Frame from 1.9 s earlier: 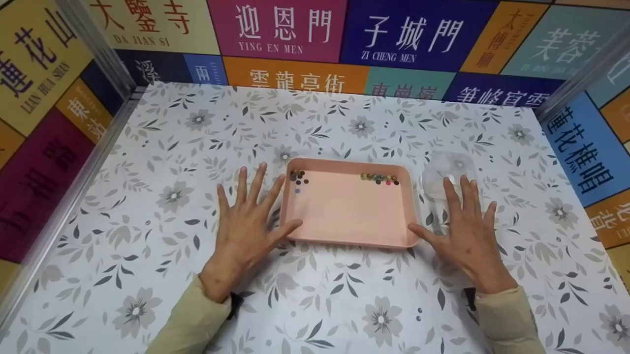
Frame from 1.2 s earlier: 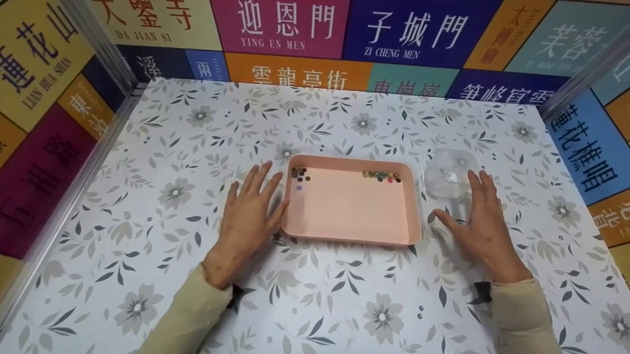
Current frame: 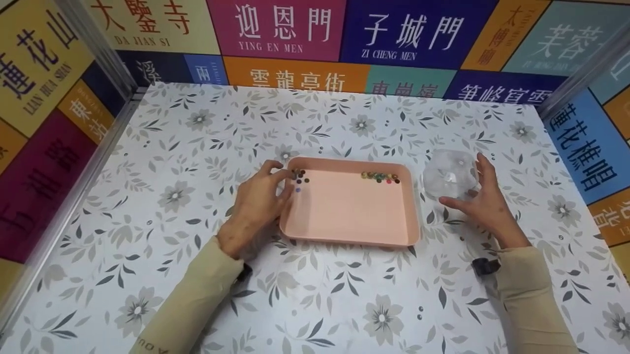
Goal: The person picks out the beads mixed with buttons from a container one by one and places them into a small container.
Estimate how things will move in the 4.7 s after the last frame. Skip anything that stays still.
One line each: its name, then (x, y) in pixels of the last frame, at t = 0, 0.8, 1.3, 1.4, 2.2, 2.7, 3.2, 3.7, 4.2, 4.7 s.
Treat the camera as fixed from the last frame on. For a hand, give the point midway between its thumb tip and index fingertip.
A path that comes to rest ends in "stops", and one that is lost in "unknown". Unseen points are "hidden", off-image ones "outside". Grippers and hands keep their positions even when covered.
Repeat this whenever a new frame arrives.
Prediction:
left hand: (299, 176) (304, 172) (305, 170) (304, 170) (300, 173) (303, 169) (301, 172) (300, 175) (303, 172) (304, 163)
right hand: (465, 172) (457, 164) (454, 167) stops

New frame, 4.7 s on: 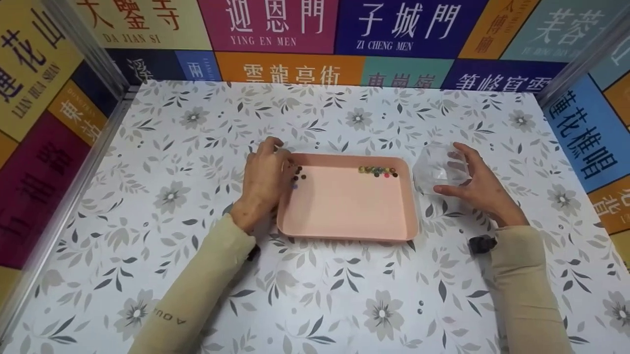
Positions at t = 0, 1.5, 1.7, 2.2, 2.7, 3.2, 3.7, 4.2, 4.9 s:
small pale bead: hidden hidden hidden (318, 161) (324, 162) (328, 163) (335, 164) (340, 165) (346, 165)
left hand: (301, 159) (318, 160) (319, 160) (323, 160) (330, 159) (334, 160) (340, 162) (345, 162) (353, 163)

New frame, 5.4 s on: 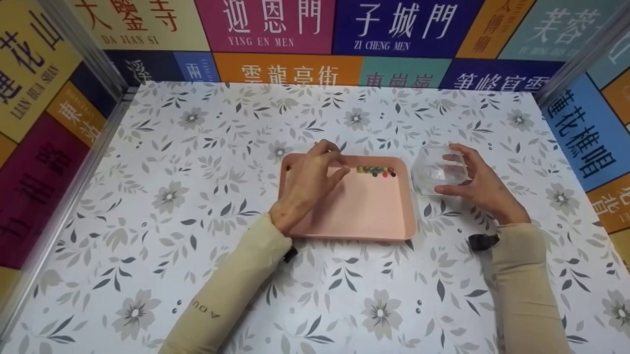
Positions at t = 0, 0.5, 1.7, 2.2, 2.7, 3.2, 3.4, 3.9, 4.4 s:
small pale bead: (348, 166) (353, 167) (356, 166) (360, 166) (360, 167) (361, 168) (361, 167) (367, 167) (371, 168)
left hand: (353, 162) (358, 163) (362, 163) (366, 164) (366, 165) (367, 165) (368, 166) (372, 165) (377, 166)

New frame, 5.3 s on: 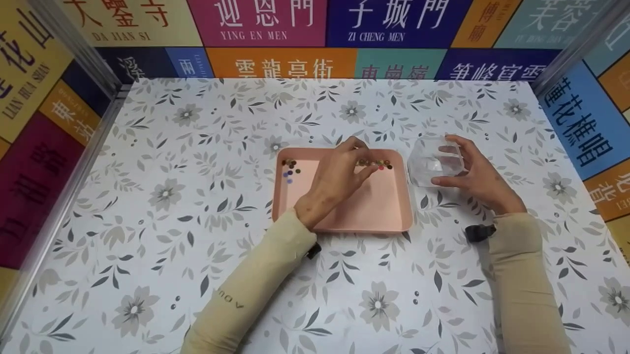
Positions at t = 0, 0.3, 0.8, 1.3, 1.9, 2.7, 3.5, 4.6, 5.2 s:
small pale bead: (376, 164) (380, 165) (384, 166) (390, 167) (396, 165) (400, 165) (406, 165) (424, 160) (429, 163)
left hand: (382, 160) (385, 160) (390, 160) (395, 161) (400, 163) (405, 162) (411, 161) (428, 157) (434, 161)

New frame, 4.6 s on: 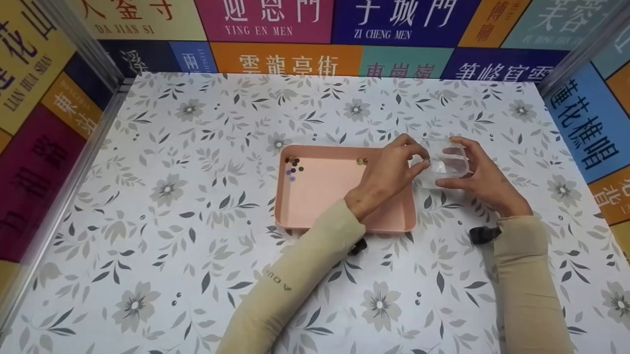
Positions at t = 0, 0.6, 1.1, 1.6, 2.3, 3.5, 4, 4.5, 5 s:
left hand: (434, 158) (439, 161) (436, 162) (435, 161) (426, 150) (404, 153) (402, 156) (400, 163) (396, 164)

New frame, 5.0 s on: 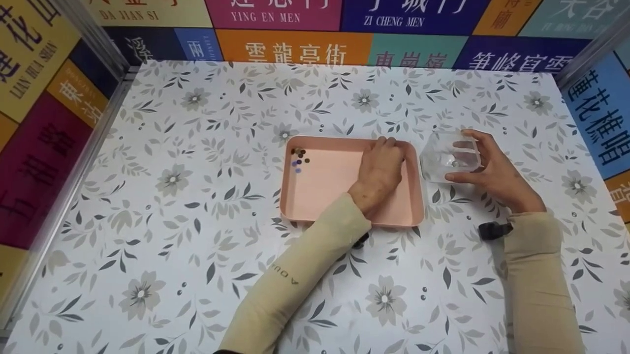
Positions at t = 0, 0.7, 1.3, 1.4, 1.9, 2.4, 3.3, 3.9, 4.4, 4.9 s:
left hand: (404, 156) (400, 162) (401, 163) (401, 164) (405, 162) (414, 155) (420, 148) (433, 146) (436, 146) (445, 147)

